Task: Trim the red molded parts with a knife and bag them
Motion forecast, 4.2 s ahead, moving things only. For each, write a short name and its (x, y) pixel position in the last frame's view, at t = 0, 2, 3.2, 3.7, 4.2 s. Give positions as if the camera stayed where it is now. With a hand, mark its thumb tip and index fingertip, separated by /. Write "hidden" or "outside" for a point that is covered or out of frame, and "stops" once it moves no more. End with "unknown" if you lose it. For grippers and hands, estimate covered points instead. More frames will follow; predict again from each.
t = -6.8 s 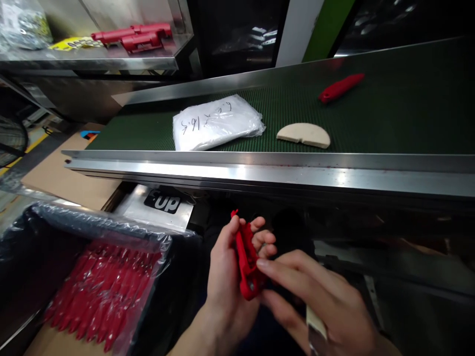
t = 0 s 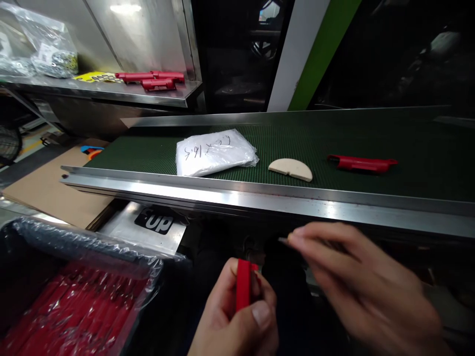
red molded plastic part: (244, 287) (264, 337) (276, 346) (224, 300) (218, 279)
cream-handled trimming knife: (315, 244) (321, 239) (311, 243) (290, 313) (266, 317)
left hand: (273, 305)/(260, 306) (263, 300)/outside (266, 308)/outside (222, 247)/(246, 239) (204, 235)/(224, 226)
right hand: (319, 257)/(289, 240) (324, 248)/(300, 236) (312, 258)/(287, 246) (307, 313)/(274, 305) (268, 324)/(235, 329)

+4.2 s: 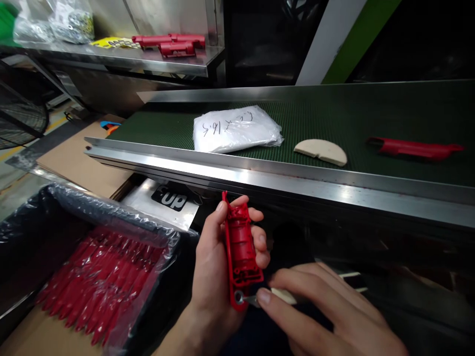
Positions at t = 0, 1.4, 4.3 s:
red molded plastic part: (240, 251) (243, 241) (191, 241)
cream-handled trimming knife: (301, 292) (405, 132) (405, 132)
left hand: (227, 207)/(248, 200) (226, 221)/(228, 219) (212, 232)/(203, 221)
right hand: (294, 299)/(260, 299) (290, 262)/(274, 237) (246, 155)/(249, 162)

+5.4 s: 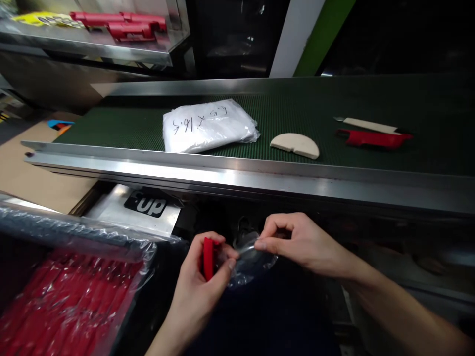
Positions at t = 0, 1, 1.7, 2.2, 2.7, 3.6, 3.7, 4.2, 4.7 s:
red molded plastic part: (209, 259) (217, 258) (228, 263) (229, 270) (231, 262) (239, 254) (241, 260) (259, 257) (282, 229)
small clear plastic bag: (249, 263) (246, 253) (249, 256) (263, 295) (277, 244) (271, 232) (265, 229) (259, 251) (246, 245)
left hand: (238, 255)/(222, 242) (246, 253)/(227, 235) (244, 259)/(235, 236) (251, 268)/(239, 245) (258, 265)/(242, 241) (243, 246)/(239, 228) (245, 248)/(242, 231) (247, 260)/(250, 229) (231, 242)/(229, 228)
right hand: (255, 242)/(263, 249) (247, 270)/(249, 254) (259, 260)/(254, 264) (262, 249)/(253, 245) (257, 265)/(250, 255) (264, 249)/(255, 243) (266, 246)/(259, 245) (258, 265)/(251, 247) (315, 256)/(311, 252)

